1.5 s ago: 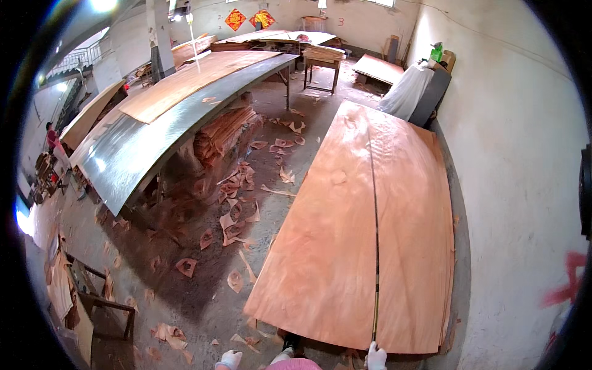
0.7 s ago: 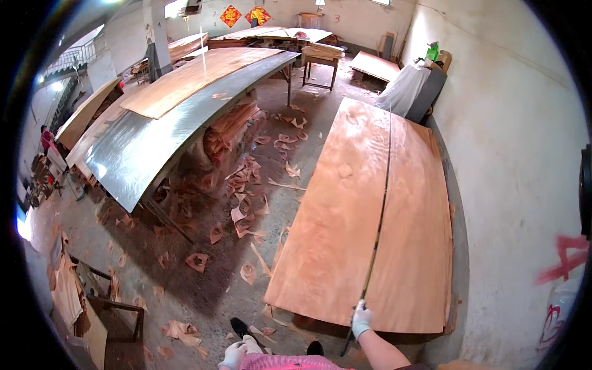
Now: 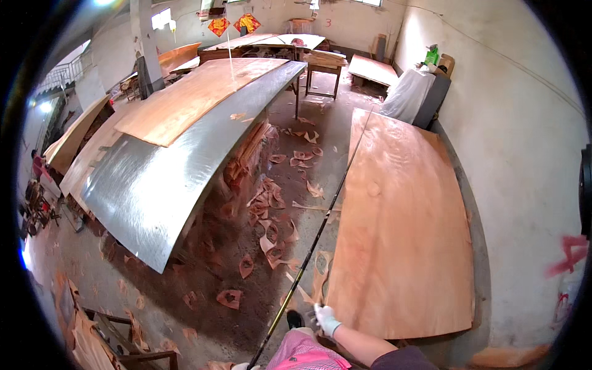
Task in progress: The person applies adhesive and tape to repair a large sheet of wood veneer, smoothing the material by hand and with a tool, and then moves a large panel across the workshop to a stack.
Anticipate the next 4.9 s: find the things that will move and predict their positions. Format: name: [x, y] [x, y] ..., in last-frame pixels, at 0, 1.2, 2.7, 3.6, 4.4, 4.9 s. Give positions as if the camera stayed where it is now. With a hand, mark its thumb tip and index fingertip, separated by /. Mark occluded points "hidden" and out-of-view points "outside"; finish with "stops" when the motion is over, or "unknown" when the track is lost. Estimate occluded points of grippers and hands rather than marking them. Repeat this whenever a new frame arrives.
long thin black rod: [318, 236] [194, 156] [144, 158] [174, 156] [172, 194] [167, 170]
large wood veneer sheet: [196, 93] [196, 93] [193, 102] [189, 138] [164, 162] [193, 148]
small veneer offcut with oval cutouts: [88, 344] [88, 344] [88, 344] [88, 344] [88, 344] [95, 354]
dark veneer knife: [321, 302] [206, 176] [170, 133] [211, 211] [180, 260] [146, 289]
left hand: [257, 365]/[255, 365] [197, 247]/[200, 259] [188, 229]/[191, 233] [158, 235]/[167, 246] [147, 294]/[147, 297] [123, 360]/[114, 367]
right hand: [312, 302]/[308, 309] [203, 182]/[201, 181] [164, 137]/[165, 140] [205, 215]/[205, 218] [181, 270]/[185, 274] [147, 299]/[150, 302]

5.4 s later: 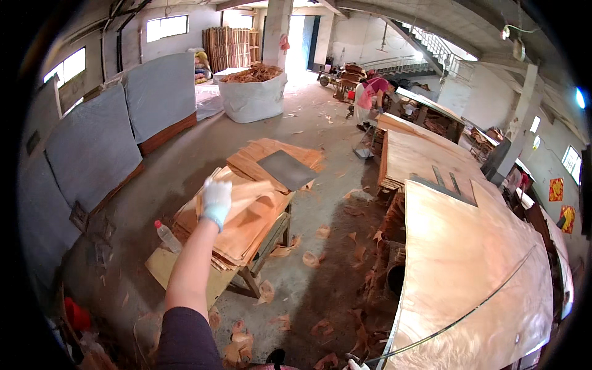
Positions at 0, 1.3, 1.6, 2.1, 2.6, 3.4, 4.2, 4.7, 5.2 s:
small veneer offcut with oval cutouts: [240, 196] [494, 290] [507, 304] [517, 309] [508, 317] [515, 317] stops
dark veneer knife: hidden outside outside hidden outside [518, 342] [513, 338] [513, 338] [518, 336]
left hand: [228, 190]/[229, 192] [497, 295]/[505, 286] [496, 323]/[507, 314] [503, 339]/[509, 333] [494, 343]/[495, 339] [500, 355]/[499, 352] [495, 365]/[492, 363] [490, 354]/[482, 355] [503, 339]/[501, 341]
right hand: [352, 360]/[349, 356] outside outside unknown

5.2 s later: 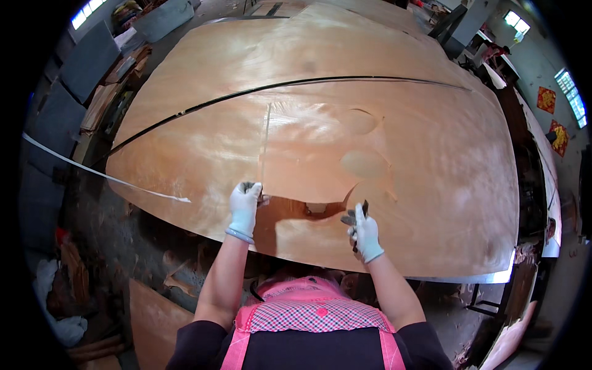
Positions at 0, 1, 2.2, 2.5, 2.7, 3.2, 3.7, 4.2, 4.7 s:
small veneer offcut with oval cutouts: [322, 155] [336, 170] [329, 176] [335, 173] [335, 170] [332, 168] [330, 162] [330, 160] [335, 166]
dark veneer knife: [364, 212] [347, 223] [317, 206] [317, 207] [305, 207] [321, 227] [303, 196] [315, 185] [359, 228]
small gray sharpening stone: [348, 220] [290, 203] [253, 227] [286, 206] [278, 198] [278, 201] hidden hidden hidden
left hand: [259, 184]/[259, 186] [294, 211]/[286, 196] [258, 228]/[253, 218] [286, 209]/[282, 199] [288, 207]/[283, 191] [300, 208]/[278, 191] [303, 209]/[262, 191] [300, 208]/[293, 188] [299, 214]/[306, 194]
right hand: [358, 205]/[351, 211] [336, 224]/[336, 229] [316, 218]/[318, 198] [319, 218]/[321, 196] [310, 220]/[308, 197] [342, 233]/[325, 217] [328, 192]/[306, 193] [332, 180]/[315, 182] [366, 247]/[362, 219]

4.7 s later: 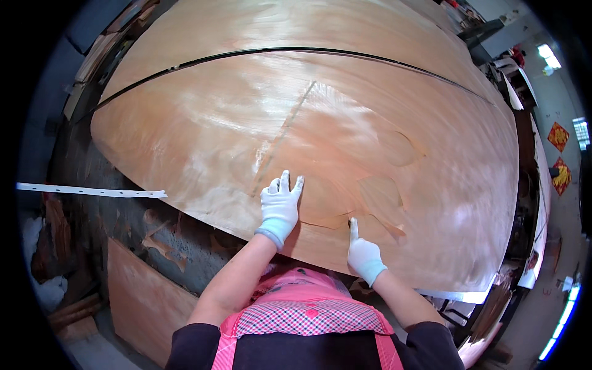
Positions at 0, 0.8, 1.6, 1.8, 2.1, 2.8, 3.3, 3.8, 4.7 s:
small veneer offcut with oval cutouts: [338, 153] [335, 158] [263, 129] [210, 120] [179, 129] [170, 142] [170, 142] [170, 142] hidden
dark veneer knife: [351, 225] [322, 207] [319, 208] [321, 207] [328, 206] [321, 275] [223, 250] [108, 258] [62, 208]
small gray sharpening stone: hidden [243, 183] hidden hidden hidden hidden hidden hidden [62, 214]
left hand: [289, 199]/[300, 178] [269, 185]/[244, 171] [166, 125]/[167, 127] [134, 167]/[136, 167] [143, 180]/[127, 185] [298, 202]/[308, 189] [223, 251]/[239, 246] [125, 267]/[129, 256] [83, 256]/[84, 256]
right hand: [354, 247]/[356, 216] [333, 208]/[323, 193] [330, 212]/[322, 198] [328, 209]/[321, 194] [328, 204]/[328, 195] [325, 283]/[312, 270] [225, 276]/[218, 271] [116, 272]/[118, 275] [62, 216]/[64, 218]

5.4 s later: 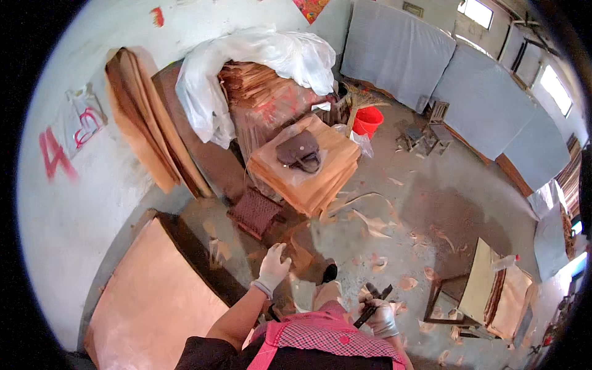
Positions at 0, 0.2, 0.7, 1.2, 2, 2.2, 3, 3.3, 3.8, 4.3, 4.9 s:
dark veneer knife: [376, 303] [382, 266] [356, 210] [321, 175] [288, 145] [295, 152] [295, 156] hidden hidden hidden [330, 157]
small gray sharpening stone: [372, 290] [378, 253] [352, 201] [317, 168] hidden hidden hidden hidden hidden hidden hidden
brown handbag: [298, 151] [298, 151] [298, 151] [297, 141] [291, 134] [291, 138] [289, 145] [289, 143] [288, 146] [288, 146] [295, 148]
left hand: [288, 259]/[283, 243] [285, 227]/[277, 216] [294, 176]/[292, 155] [282, 151]/[286, 142] [282, 144]/[281, 130] [279, 144]/[280, 136] [277, 146]/[276, 145] [278, 144]/[277, 143] [277, 146]/[274, 144] [276, 144]/[274, 142] [293, 161]/[292, 148]
right hand: [369, 301]/[367, 296] [377, 263]/[373, 255] [348, 206]/[345, 203] [316, 171]/[314, 167] [298, 145]/[293, 144] [299, 152]/[297, 149] [299, 156]/[297, 153] [300, 149]/[295, 141] [299, 149]/[295, 150] [298, 150]/[296, 152] [326, 158]/[325, 151]

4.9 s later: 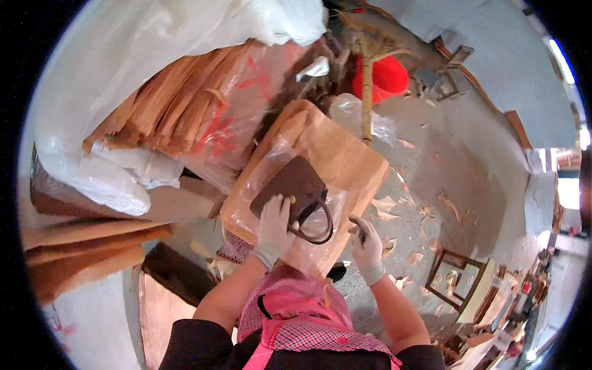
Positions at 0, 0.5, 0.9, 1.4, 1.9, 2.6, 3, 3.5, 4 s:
dark veneer knife: [361, 236] [361, 307] [370, 349] outside outside outside outside outside outside
brown handbag: [291, 192] [310, 203] [310, 203] hidden hidden hidden hidden hidden hidden
left hand: [295, 224]/[288, 199] [301, 237]/[305, 213] [333, 268]/[334, 255] [395, 306]/[395, 298] [398, 365]/[396, 361] outside outside outside outside
right hand: [355, 234]/[352, 218] [362, 306]/[363, 297] [364, 352]/[373, 346] outside outside outside outside outside outside

